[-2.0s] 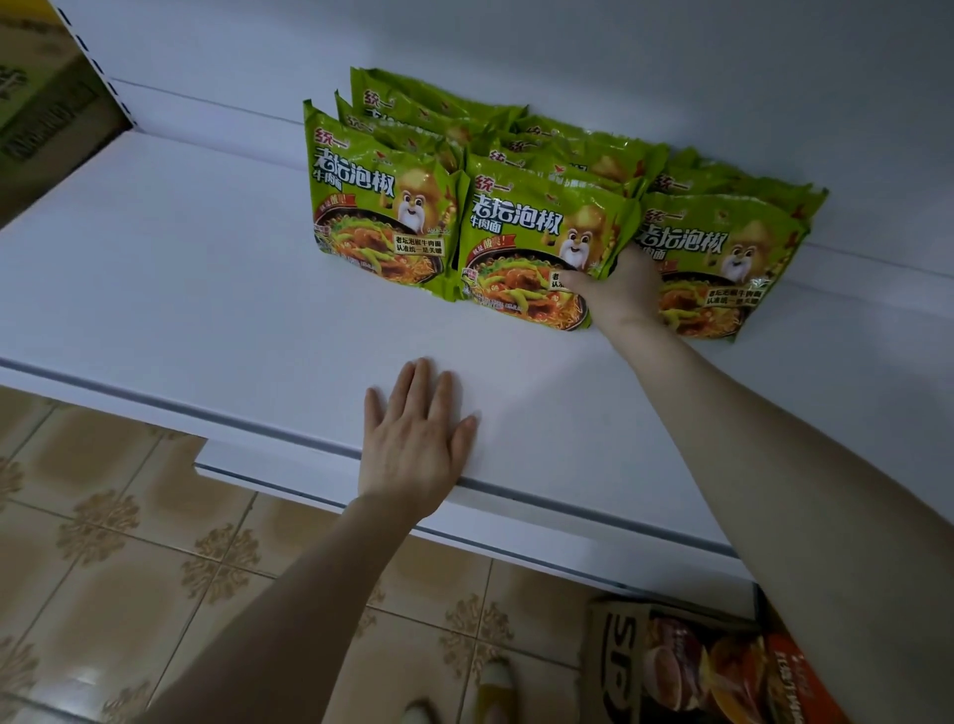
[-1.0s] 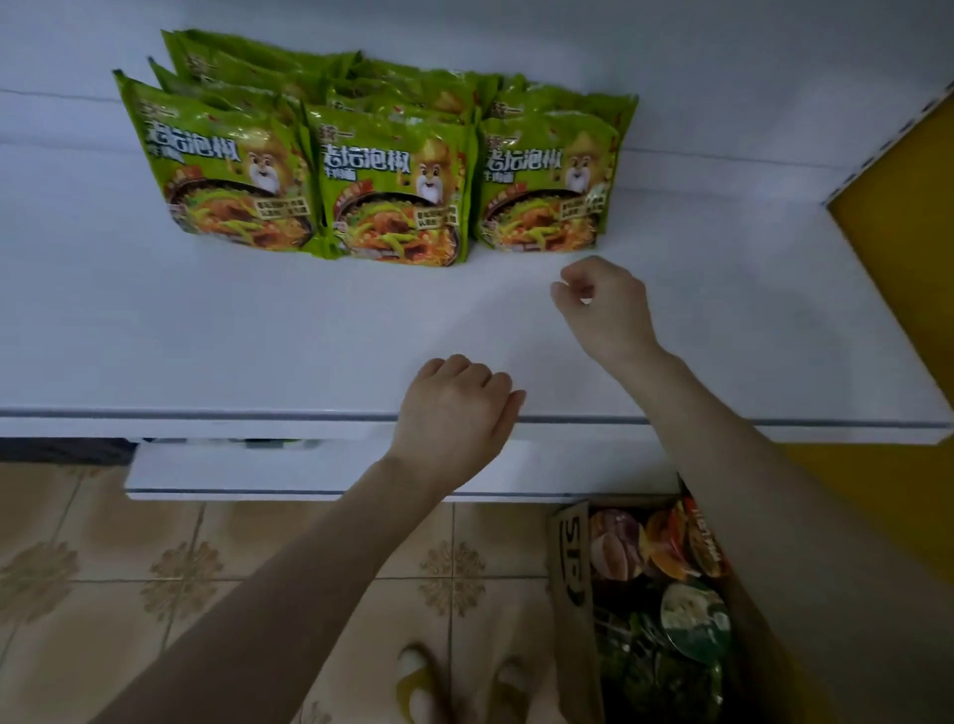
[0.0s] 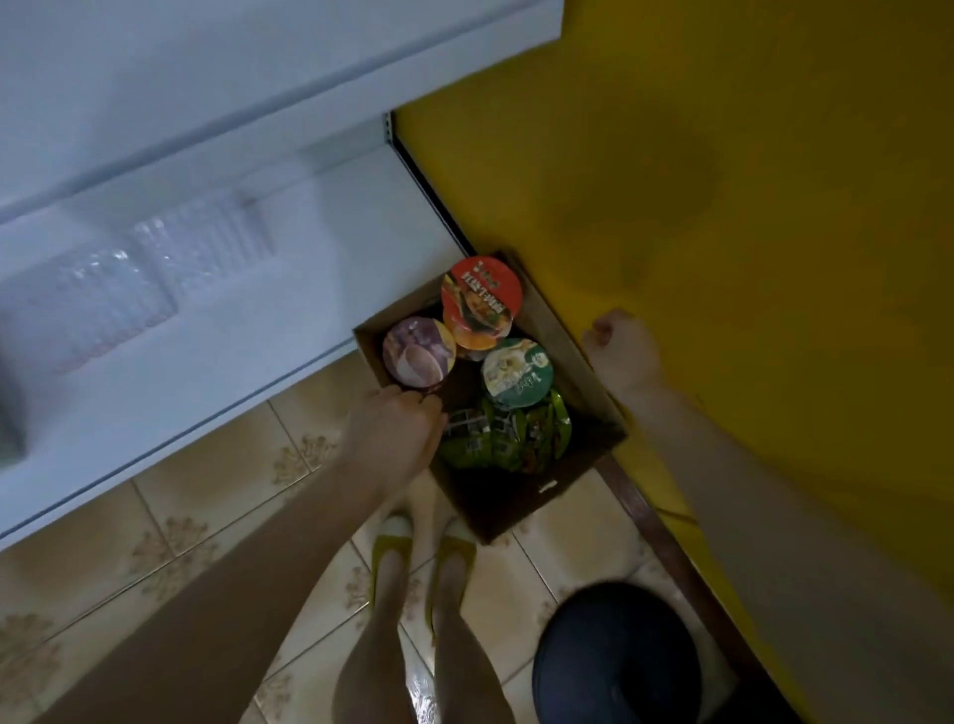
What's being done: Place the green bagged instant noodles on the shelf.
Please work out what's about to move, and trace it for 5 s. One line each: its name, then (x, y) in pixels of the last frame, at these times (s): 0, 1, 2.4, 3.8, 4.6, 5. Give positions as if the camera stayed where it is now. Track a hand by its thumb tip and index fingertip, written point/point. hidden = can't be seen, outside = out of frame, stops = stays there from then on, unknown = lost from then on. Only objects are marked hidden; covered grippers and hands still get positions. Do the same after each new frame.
green instant noodle bag: (510, 436) (513, 440) (524, 408) hidden outside outside
green instant noodle bag: (468, 439) (472, 445) (487, 427) hidden hidden hidden
left hand: (432, 431)/(416, 437) (480, 432)/(495, 426) (473, 417)/(485, 408) unknown
right hand: (584, 327)/(592, 324) (529, 425)/(528, 427) (545, 418)/(554, 419) outside outside outside

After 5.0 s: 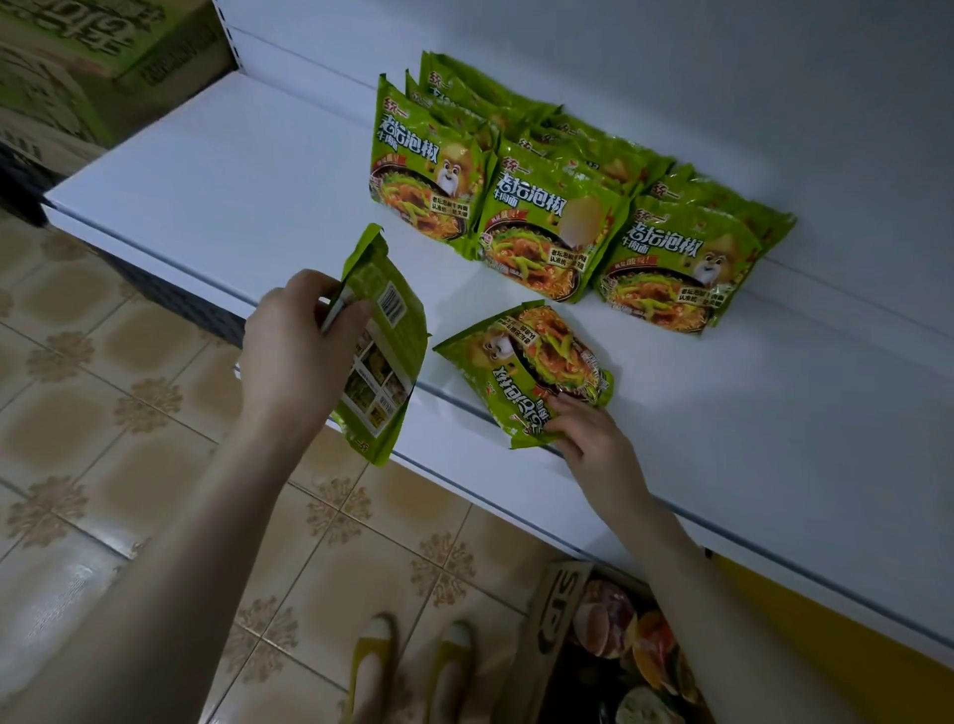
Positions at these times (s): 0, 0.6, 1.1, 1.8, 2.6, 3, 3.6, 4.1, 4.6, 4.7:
green instant noodle bag: (529, 370) (525, 383) (554, 393) (678, 289) (666, 296) stops
green instant noodle bag: (379, 343) (360, 352) (395, 346) (520, 322) (524, 331) (529, 326) (488, 244) (474, 267) (409, 310) (392, 305)
left hand: (359, 291)/(342, 285) (341, 295)/(326, 295) (382, 291)/(368, 288) (532, 261)/(517, 253) (535, 272)/(528, 268) (530, 268)/(524, 257) (493, 277)/(484, 254) (396, 255)/(350, 229) (377, 284)/(360, 209) (359, 284)/(350, 232)
right hand: (557, 443)/(549, 433) (482, 359)/(471, 309) (531, 337)/(535, 325) (721, 273)/(727, 296) (695, 300)/(708, 307) (643, 289)/(640, 282) (504, 207)/(473, 256) (495, 223)/(506, 212) (403, 272)/(397, 252) (368, 270)/(371, 252)

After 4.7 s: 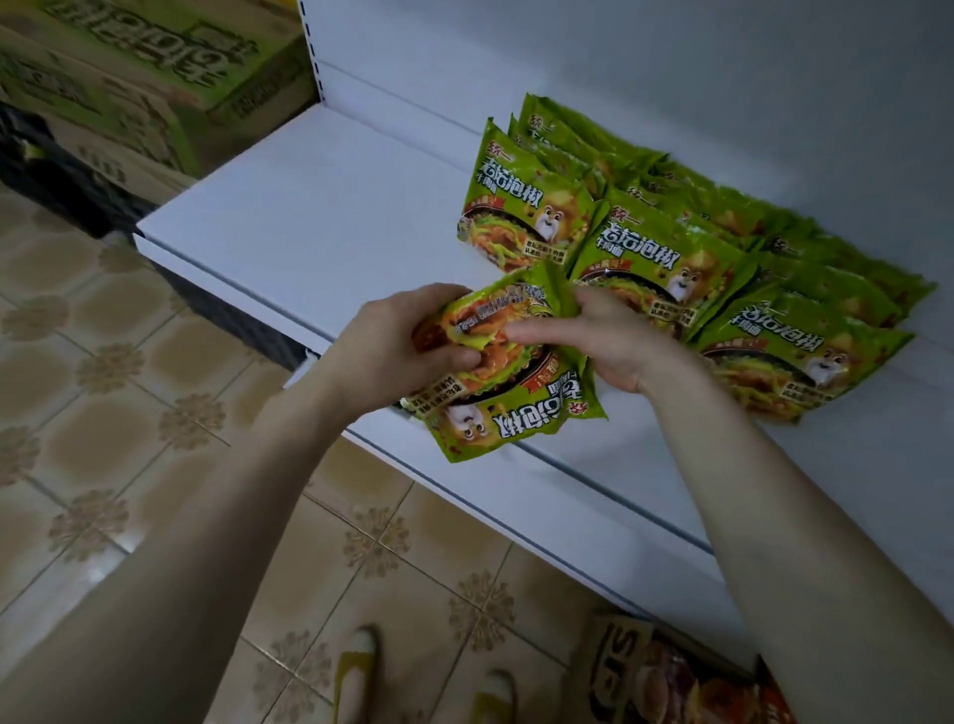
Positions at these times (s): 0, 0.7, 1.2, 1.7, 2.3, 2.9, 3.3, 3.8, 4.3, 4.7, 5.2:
green instant noodle bag: (504, 363) (435, 289) (500, 227) (504, 229) (508, 230) stops
left hand: (492, 350)/(475, 289) (398, 273)/(385, 274) (475, 353)/(451, 311) (473, 352)/(451, 310) (473, 352)/(451, 311) (474, 352)/(452, 309) (484, 384)/(483, 383) (607, 586)/(592, 592) outside outside outside
right hand: (503, 336)/(497, 311) (473, 310)/(496, 304) (528, 227)/(547, 194) (532, 205)/(544, 176) (541, 185)/(555, 187) (536, 185)/(557, 178) (565, 224)/(565, 223) (797, 525)/(787, 515) outside outside outside

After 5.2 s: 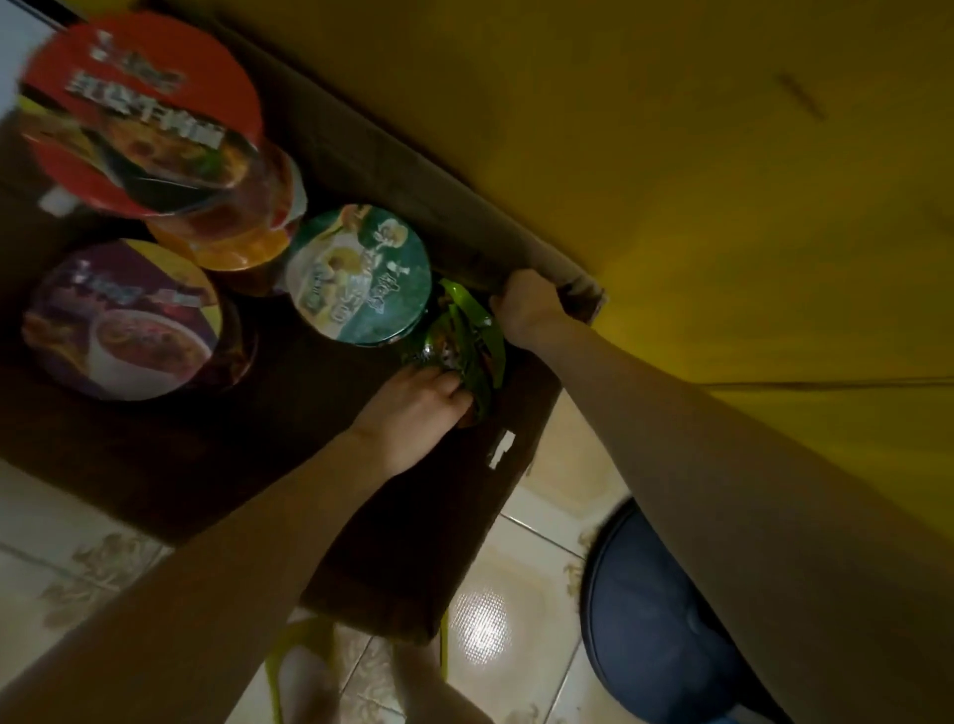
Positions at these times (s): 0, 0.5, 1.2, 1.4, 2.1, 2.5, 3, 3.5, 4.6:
green instant noodle bag: (477, 331) (477, 331) (458, 342) (467, 342) hidden hidden hidden hidden hidden
green instant noodle bag: (444, 363) (435, 365) (380, 395) (369, 403) hidden hidden hidden hidden hidden
left hand: (426, 423)/(454, 403) (458, 390)/(476, 375) (404, 405)/(404, 399) (392, 415)/(396, 403) unknown
right hand: (498, 305)/(494, 312) (495, 306)/(497, 312) (465, 341)/(468, 333) (474, 332)/(481, 323) unknown

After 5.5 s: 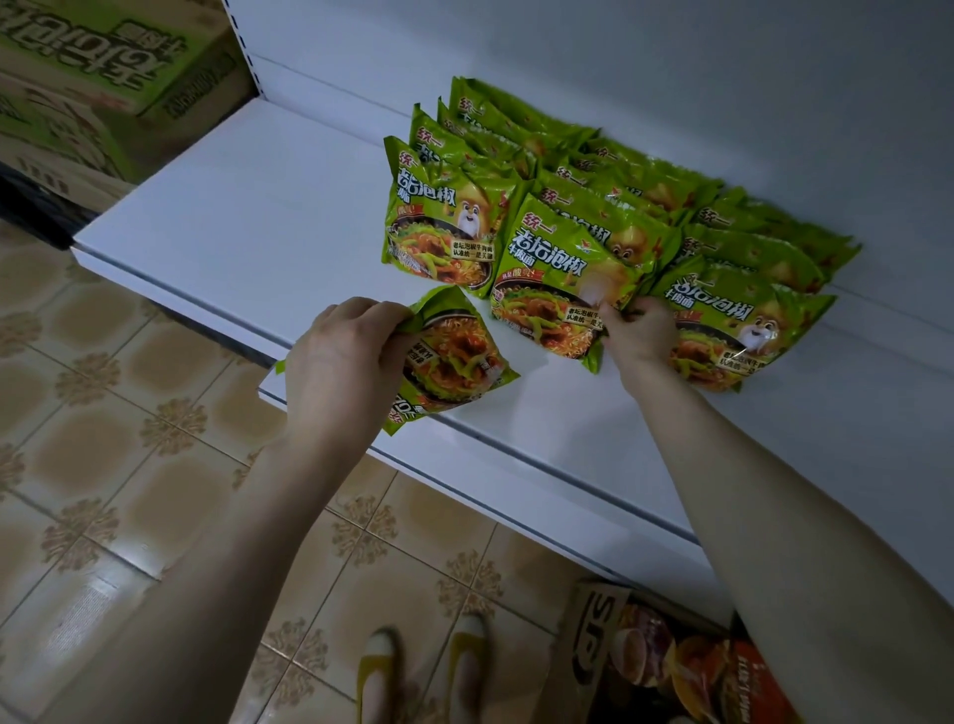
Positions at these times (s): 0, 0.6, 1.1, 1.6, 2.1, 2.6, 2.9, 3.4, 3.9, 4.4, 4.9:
green instant noodle bag: (428, 358) (499, 352) (600, 388) (635, 345) (641, 399) (717, 356) (693, 340) (689, 340) (689, 340) (681, 338) (681, 338)
left hand: (407, 323)/(407, 315) (479, 302)/(477, 291) (581, 355)/(573, 292) (586, 413)/(539, 375) (588, 412)/(574, 345) (610, 424)/(577, 368) (608, 436)/(578, 387) (615, 441)/(578, 388) (608, 436)/(579, 389) (667, 583)/(651, 571) outside
right hand: (596, 302)/(613, 315) (578, 352)/(580, 332) (632, 410)/(657, 382) (687, 407)/(681, 374) (716, 403)/(724, 366) (765, 376)/(771, 361) (736, 353)/(744, 341) (734, 351)/(752, 351) (740, 360)/(755, 379) (807, 487)/(805, 477) outside

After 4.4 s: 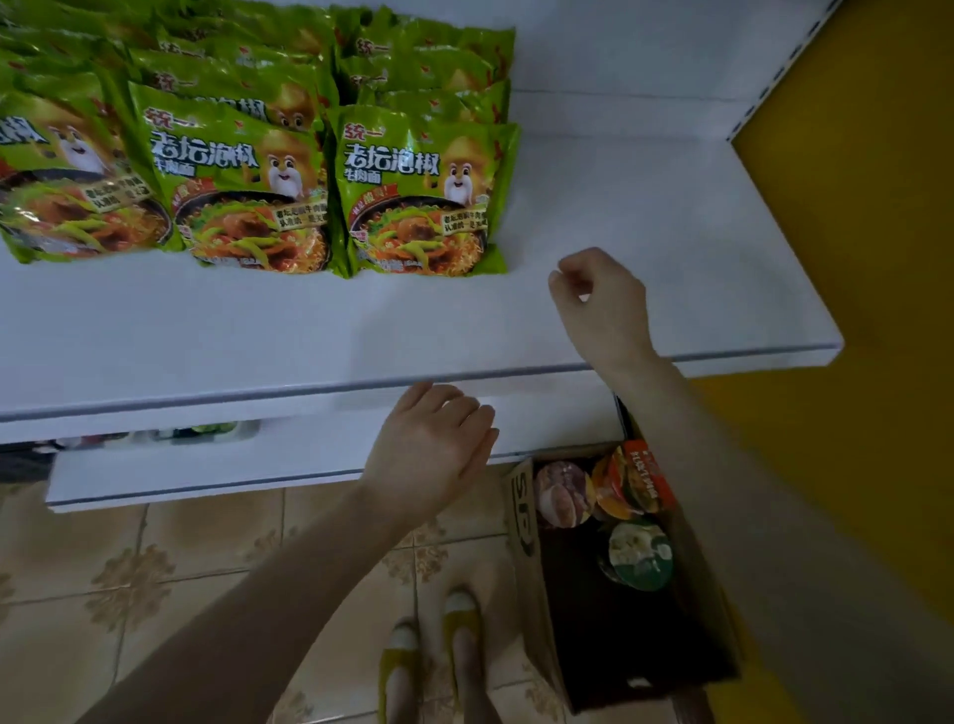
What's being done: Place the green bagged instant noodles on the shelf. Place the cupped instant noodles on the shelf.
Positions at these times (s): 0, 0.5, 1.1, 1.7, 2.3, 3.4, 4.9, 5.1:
purple instant noodle cup: (563, 494) (563, 494) (563, 494) (563, 494) (562, 495) (568, 489) (651, 526) (730, 520)
purple instant noodle cup: hidden hidden hidden hidden hidden hidden (645, 610) (683, 616)
left hand: (486, 422)/(476, 422) (635, 560)/(603, 552) (661, 598)/(629, 598) (586, 504)/(576, 495) (580, 484)/(587, 467) (579, 462)/(584, 454) (645, 479)/(639, 467) (718, 459)/(706, 444)
right hand: (557, 268)/(558, 263) (753, 483)/(752, 486) (781, 589)/(779, 592) (634, 568)/(632, 573) (578, 560)/(576, 559) (568, 530)/(567, 530) (665, 641)/(663, 640) (726, 649)/(713, 651)

